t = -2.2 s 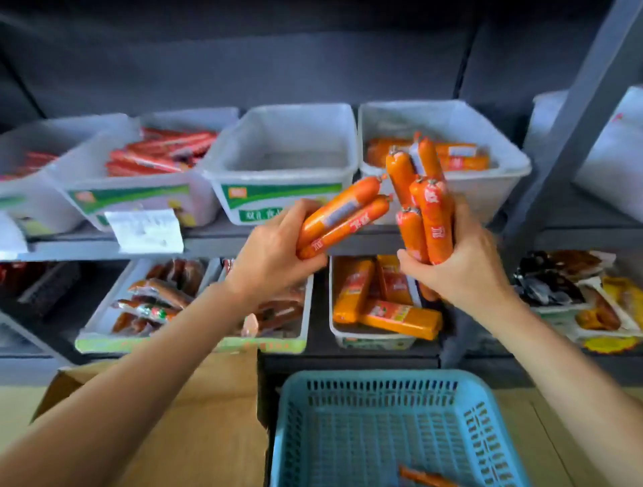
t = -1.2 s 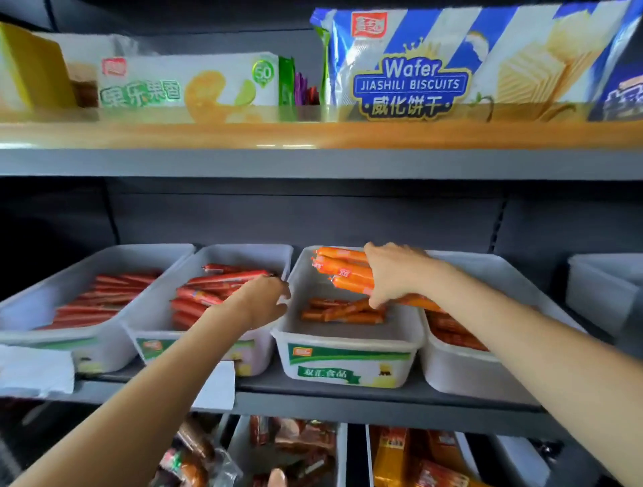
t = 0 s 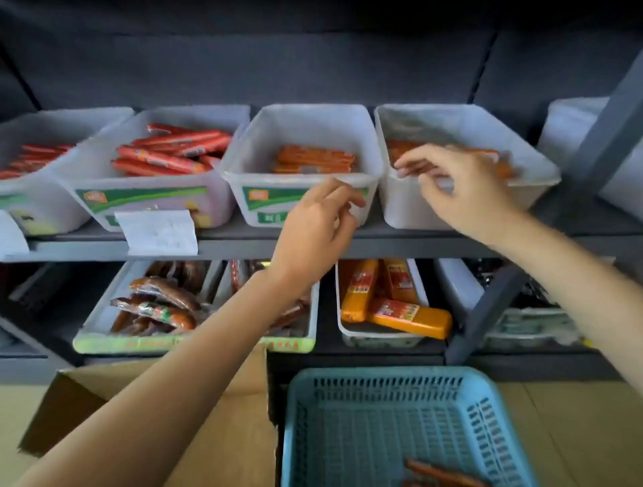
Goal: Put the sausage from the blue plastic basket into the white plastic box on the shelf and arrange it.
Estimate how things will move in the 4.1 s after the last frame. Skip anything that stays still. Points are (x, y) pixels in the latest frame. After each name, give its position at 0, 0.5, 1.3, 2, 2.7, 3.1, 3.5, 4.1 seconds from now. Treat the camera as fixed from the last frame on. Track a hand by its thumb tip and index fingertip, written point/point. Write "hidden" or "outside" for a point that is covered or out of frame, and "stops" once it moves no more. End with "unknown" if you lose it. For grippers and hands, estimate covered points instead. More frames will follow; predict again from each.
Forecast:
orange sausage: hidden (444, 478) (477, 468) (469, 463) (367, 129) (305, 137) hidden hidden
small bunch of orange sausages: hidden outside outside outside (211, 126) (215, 102) (301, 164) (312, 161)
left hand: (347, 208)/(359, 206) (408, 462)/(410, 444) outside outside (190, 150)/(214, 164) (203, 126)/(214, 136) (273, 168)/(289, 149) (294, 160)/(295, 170)
right hand: (419, 172)/(392, 161) outside/(450, 468) (475, 479)/(476, 456) (461, 476)/(460, 452) (348, 145)/(331, 122) (321, 122)/(322, 52) (353, 148)/(333, 140) (350, 159)/(340, 153)

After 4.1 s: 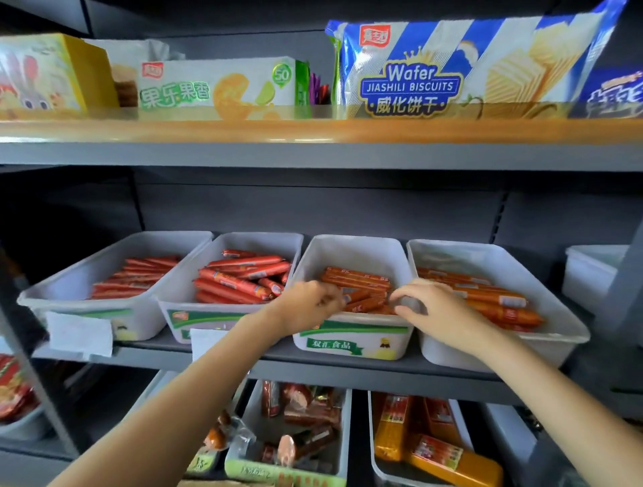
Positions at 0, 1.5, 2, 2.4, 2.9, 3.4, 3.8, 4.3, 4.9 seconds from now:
thick orange sausages: hidden hidden (469, 276) (469, 276) (469, 276) (455, 277) (445, 280) (442, 280) hidden

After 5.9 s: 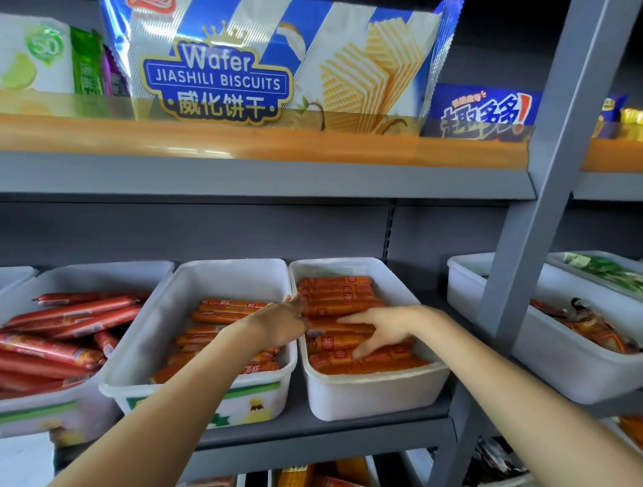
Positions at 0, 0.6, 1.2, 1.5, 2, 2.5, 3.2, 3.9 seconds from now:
left hand: (310, 313)/(319, 294) (312, 313)/(319, 297) (306, 316)/(309, 293) (313, 311)/(320, 289) (312, 313)/(319, 291) (314, 314)/(321, 291) (280, 300)/(281, 276) (170, 324)/(183, 316)
right hand: (349, 354)/(335, 317) (347, 332)/(342, 302) (340, 315)/(348, 289) (340, 325)/(327, 314) (365, 374)/(339, 347) (379, 370)/(342, 323) (337, 331)/(330, 297) (242, 346)/(243, 325)

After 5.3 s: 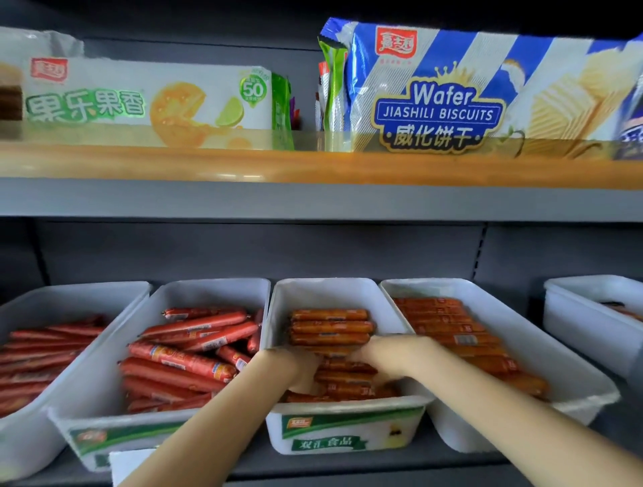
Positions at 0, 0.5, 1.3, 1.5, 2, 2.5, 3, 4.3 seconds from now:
left hand: (322, 388)/(321, 368) (324, 368)/(325, 356) (321, 359)/(324, 356) (324, 351)/(323, 356) (316, 360)/(319, 358) (315, 365)/(318, 361) (315, 357)/(318, 356) (307, 328)/(309, 326)
right hand: (373, 381)/(350, 359) (372, 392)/(346, 363) (356, 391)/(344, 362) (362, 384)/(362, 373) (362, 316)/(350, 311) (359, 336)/(328, 316) (358, 391)/(350, 383) (322, 330)/(324, 316)

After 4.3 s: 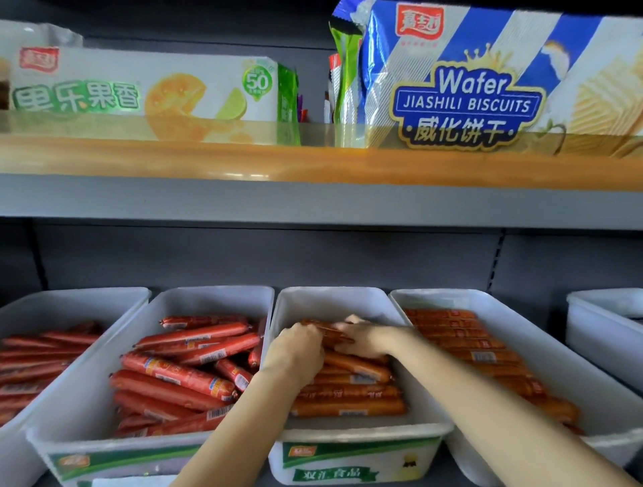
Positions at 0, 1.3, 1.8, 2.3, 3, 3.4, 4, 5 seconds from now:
orange sausage: (330, 332) (355, 342) (353, 331) (329, 332) (336, 343) hidden hidden hidden
left hand: (312, 340)/(314, 338) (325, 375)/(326, 379) (339, 396)/(334, 351) (345, 380)/(328, 336) (331, 393)/(321, 349) (335, 414)/(327, 364) (343, 394)/(329, 354) (351, 381)/(328, 347)
right hand: (328, 343)/(331, 327) (377, 384)/(371, 374) (359, 340)/(359, 350) (360, 330)/(347, 331) (390, 376)/(349, 370) (385, 386)/(356, 382) (365, 367)/(350, 344) (334, 339)/(339, 323)

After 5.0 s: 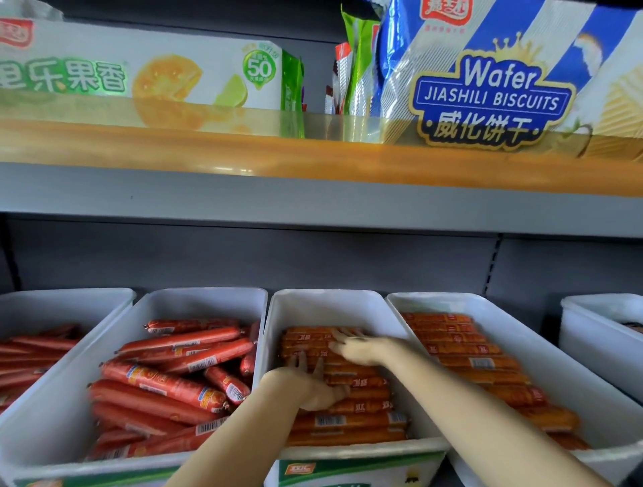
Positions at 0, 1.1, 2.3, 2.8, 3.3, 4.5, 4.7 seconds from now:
red sausage: hidden hidden (172, 378) (178, 375) (207, 379) (216, 332) (216, 319)
left hand: (348, 389)/(323, 353) (325, 416)/(320, 392) (110, 396)/(143, 341) (123, 378)/(164, 332) (129, 395)/(170, 356) (143, 380)/(169, 341) (143, 381)/(171, 343)
right hand: (329, 344)/(333, 327) (385, 411)/(380, 402) (194, 402)/(186, 363) (201, 373)/(203, 357) (235, 429)/(219, 421) (244, 298)/(235, 294) (243, 274)/(244, 267)

